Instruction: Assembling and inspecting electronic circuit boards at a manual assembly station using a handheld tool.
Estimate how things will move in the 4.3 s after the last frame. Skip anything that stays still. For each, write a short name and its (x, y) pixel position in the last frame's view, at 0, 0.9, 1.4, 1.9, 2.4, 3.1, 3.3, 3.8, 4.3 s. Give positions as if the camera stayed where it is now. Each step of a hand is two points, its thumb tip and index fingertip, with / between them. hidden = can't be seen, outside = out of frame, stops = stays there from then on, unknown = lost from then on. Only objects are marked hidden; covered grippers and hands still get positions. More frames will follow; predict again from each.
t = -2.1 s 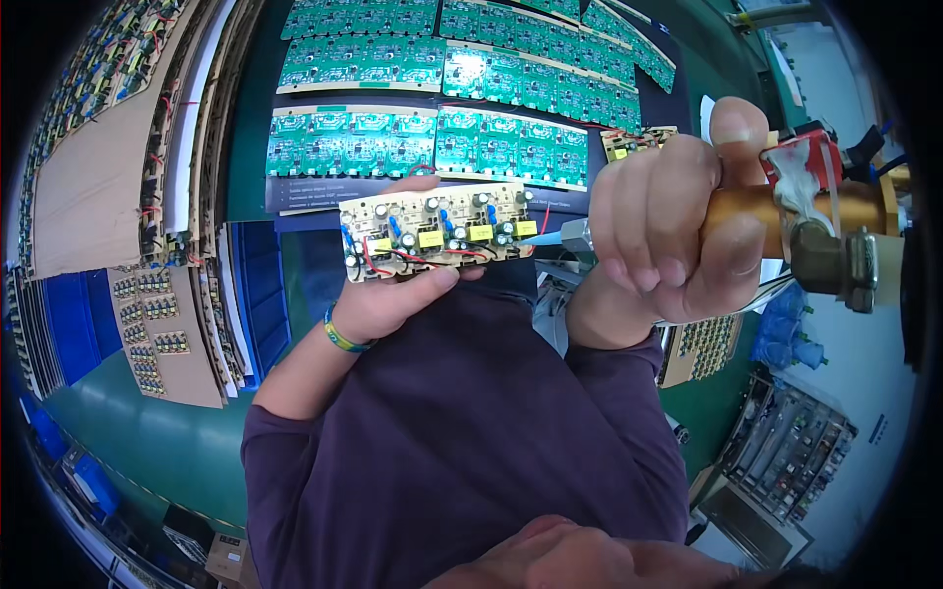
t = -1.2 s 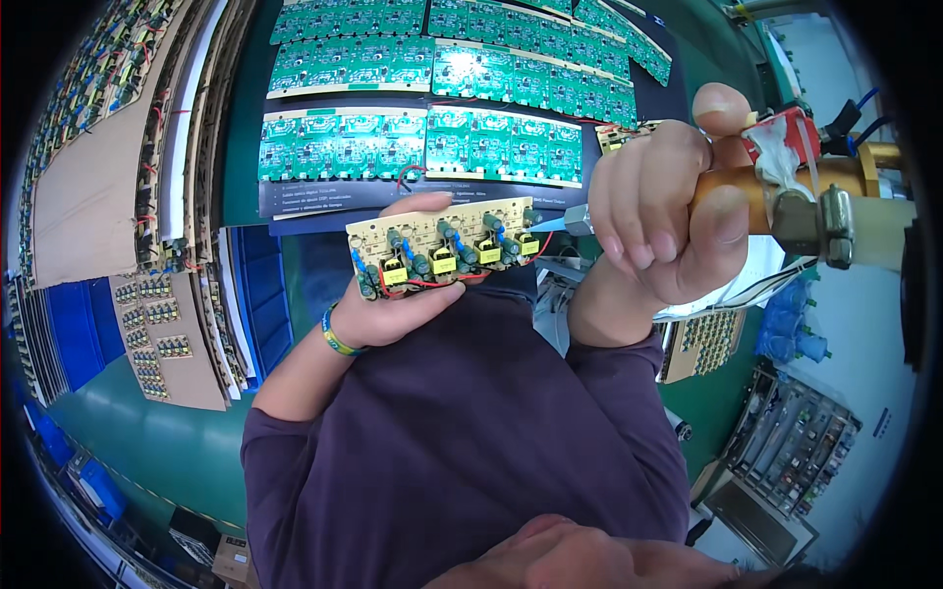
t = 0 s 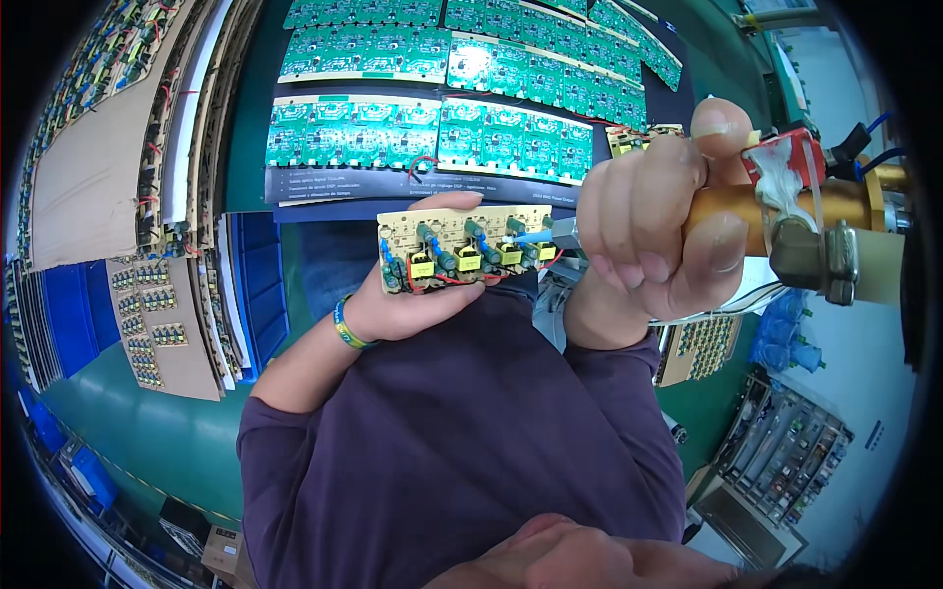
gold glue dispenser with blue nozzle: (744, 218) (743, 243) (729, 247) (736, 247) (727, 248) (716, 233) (707, 228) (710, 243) (693, 273)
beige circuit board with yellow transformers: (466, 246) (467, 244) (469, 244) (464, 238) (462, 239) (483, 253) stops
left hand: (476, 291)/(478, 199) (481, 289)/(474, 193) (487, 293)/(482, 199) (482, 283)/(473, 195) (479, 283)/(470, 193) (496, 297)/(498, 209) unknown
right hand: (747, 257)/(704, 82) (759, 304)/(699, 45) (735, 292)/(675, 59) (749, 304)/(685, 44) (750, 304)/(697, 110) (726, 281)/(669, 48) (728, 286)/(664, 58) (739, 307)/(661, 28) (707, 333)/(638, 51)

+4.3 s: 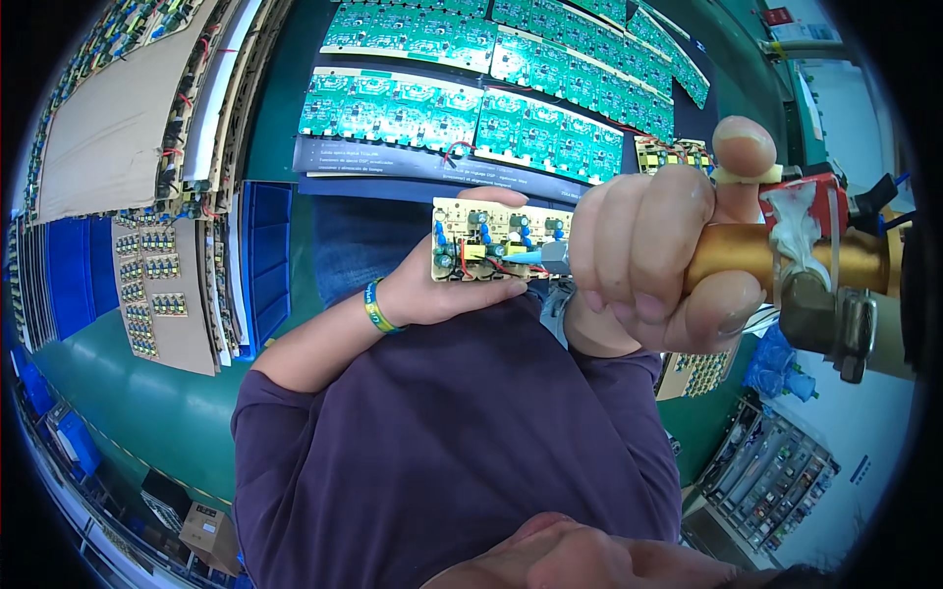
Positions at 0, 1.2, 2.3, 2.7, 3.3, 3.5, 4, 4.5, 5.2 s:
gold glue dispenser with blue nozzle: (740, 255) (738, 258) (734, 236) (735, 237) (724, 265) (720, 276) (725, 274) (725, 272) (792, 261)
beige circuit board with yellow transformers: (505, 240) (504, 237) (526, 251) (525, 251) (528, 250) (526, 251) (521, 244) (523, 245) (81, 267)
left hand: (518, 287)/(524, 199) (522, 283)/(523, 194) (525, 292)/(541, 216) (524, 293)/(540, 225) (530, 294)/(542, 231) (534, 294)/(544, 230) (533, 288)/(537, 214) (535, 285)/(538, 214) (54, 308)/(70, 198)
right hand: (752, 308)/(698, 61) (758, 319)/(715, 115) (750, 289)/(691, 65) (760, 303)/(701, 52) unknown

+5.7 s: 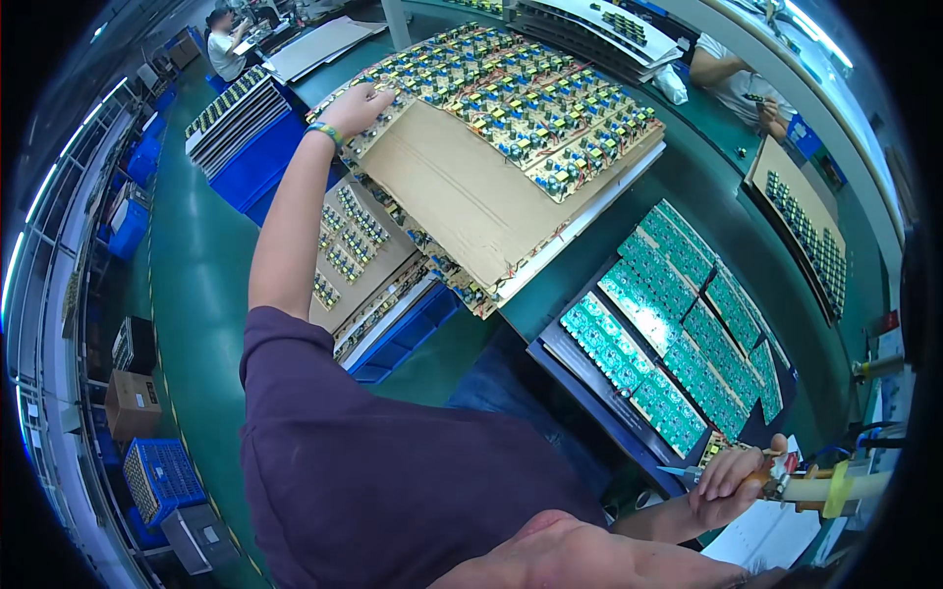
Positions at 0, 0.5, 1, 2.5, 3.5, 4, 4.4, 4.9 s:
gold glue dispenser with blue nozzle: (763, 482) (763, 486) (775, 521) (761, 536) (759, 466) (762, 466) (758, 466) (755, 474)
beige circuit board with yellow transformers: (721, 451) (721, 451) (721, 451) (721, 432) (625, 437) stops
left hand: (396, 97)/(375, 104) (396, 119)/(382, 88) (648, 459)/(683, 447) (694, 430)/(754, 424) (591, 446)/(659, 434) (584, 441)/(651, 434) (595, 443)/(653, 440) (593, 440)/(656, 433)
right hand: (758, 486)/(780, 429) (760, 489)/(783, 434) (766, 528)/(791, 477) (754, 543)/(779, 488) (762, 475)/(777, 404) (769, 482)/(787, 394) (768, 482)/(783, 398) (764, 495)/(784, 407)

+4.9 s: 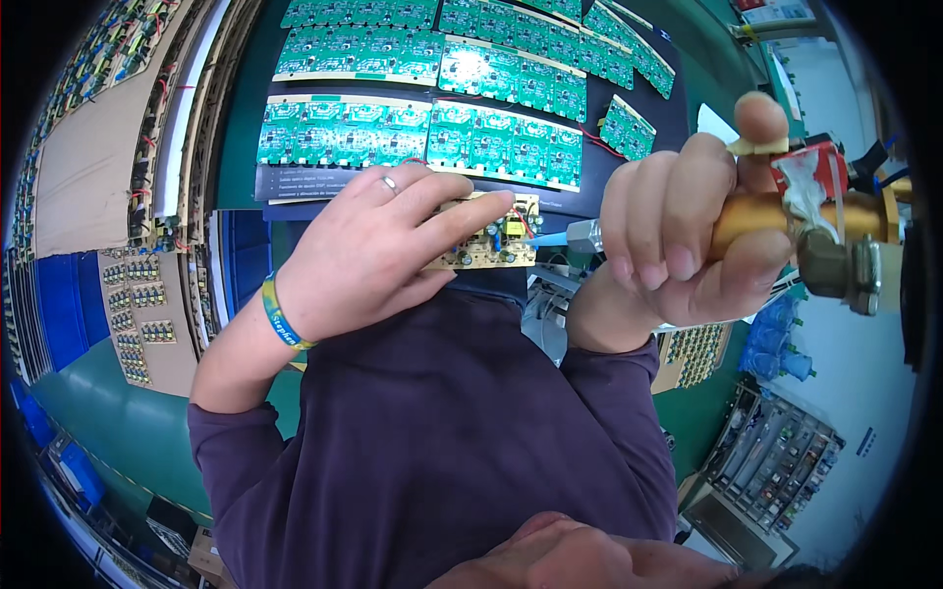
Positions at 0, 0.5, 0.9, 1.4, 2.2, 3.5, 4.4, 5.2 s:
gold glue dispenser with blue nozzle: (759, 222) (749, 231) (750, 219) (741, 226) (737, 224) (734, 276) (727, 209) (723, 206)
beige circuit board with yellow transformers: (464, 233) (470, 238) (477, 248) (481, 253) (487, 261) (490, 262) (510, 179) (509, 161)
left hand: (434, 262)/(509, 199) (444, 270)/(515, 196) (455, 271)/(528, 208) (454, 282)/(533, 214) (463, 286)/(540, 205) (471, 290)/(535, 193) (448, 243)/(523, 70) (448, 259)/(392, 59)
right hand: (801, 270)/(741, 60) (788, 286)/(742, 93) (809, 292)/(735, 35) (784, 278)/(729, 70) (785, 274)/(723, 81) (763, 347)/(731, 160) (679, 232)/(691, 77) (674, 229)/(682, 90)

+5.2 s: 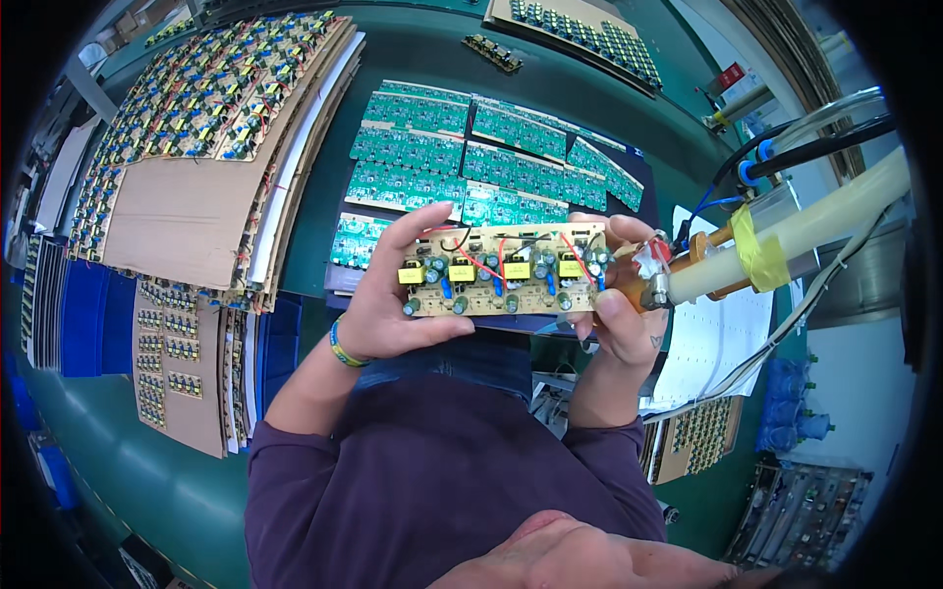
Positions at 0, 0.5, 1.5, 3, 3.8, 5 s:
gold glue dispenser with blue nozzle: (642, 280) (665, 273) (630, 271) (633, 279) (618, 296) (613, 287)
beige circuit board with yellow transformers: (504, 269) (489, 317) (501, 335) (505, 336) (509, 335) (513, 343)
left hand: (468, 334)/(440, 206) (471, 356)/(463, 282) (484, 373)/(483, 299) (491, 374)/(491, 293) (495, 376)/(492, 289) (502, 378)/(506, 297)
right hand: (606, 300)/(613, 210) (678, 288)/(653, 201) (646, 288)/(618, 200) (659, 296)/(619, 182) (639, 331)/(604, 241) (648, 318)/(600, 184)

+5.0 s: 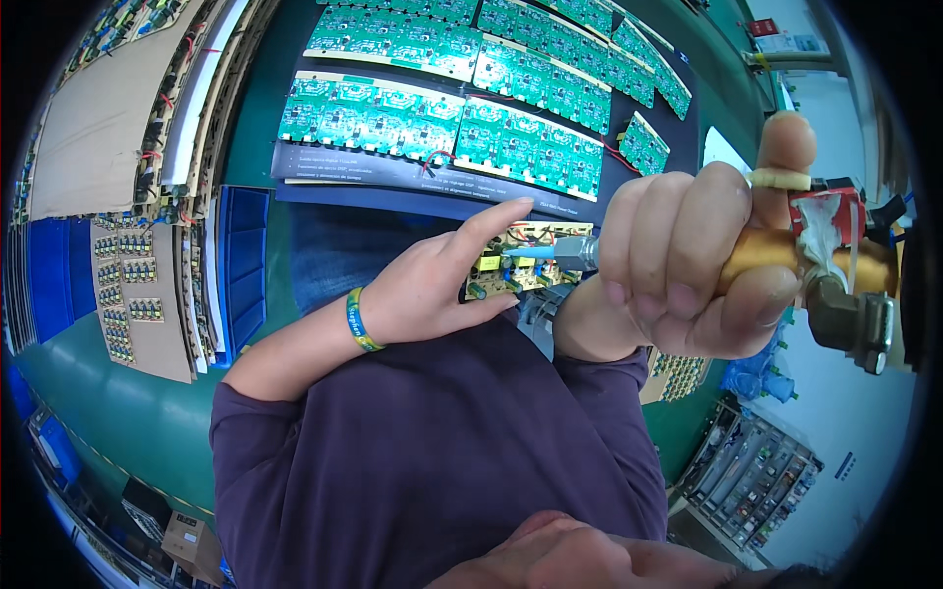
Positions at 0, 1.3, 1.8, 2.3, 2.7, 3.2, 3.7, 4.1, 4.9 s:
gold glue dispenser with blue nozzle: (769, 259) (751, 283) (759, 278) (766, 274) (784, 273) (759, 227) (762, 224) (758, 248) (742, 227)
beige circuit board with yellow transformers: (530, 261) (544, 252) (544, 254) (537, 243) (230, 164) hidden (59, 122) hidden hidden
beige circuit board with yellow transformers: hidden hidden hidden outside outside outside outside outside (636, 4)
left hand: (508, 302)/(529, 198) (520, 297)/(533, 196) (522, 299)/(535, 200) (518, 294)/(524, 198) (213, 273)/(121, 167) unknown
right hand: (801, 327)/(779, 84) (769, 362)/(771, 179) unknown

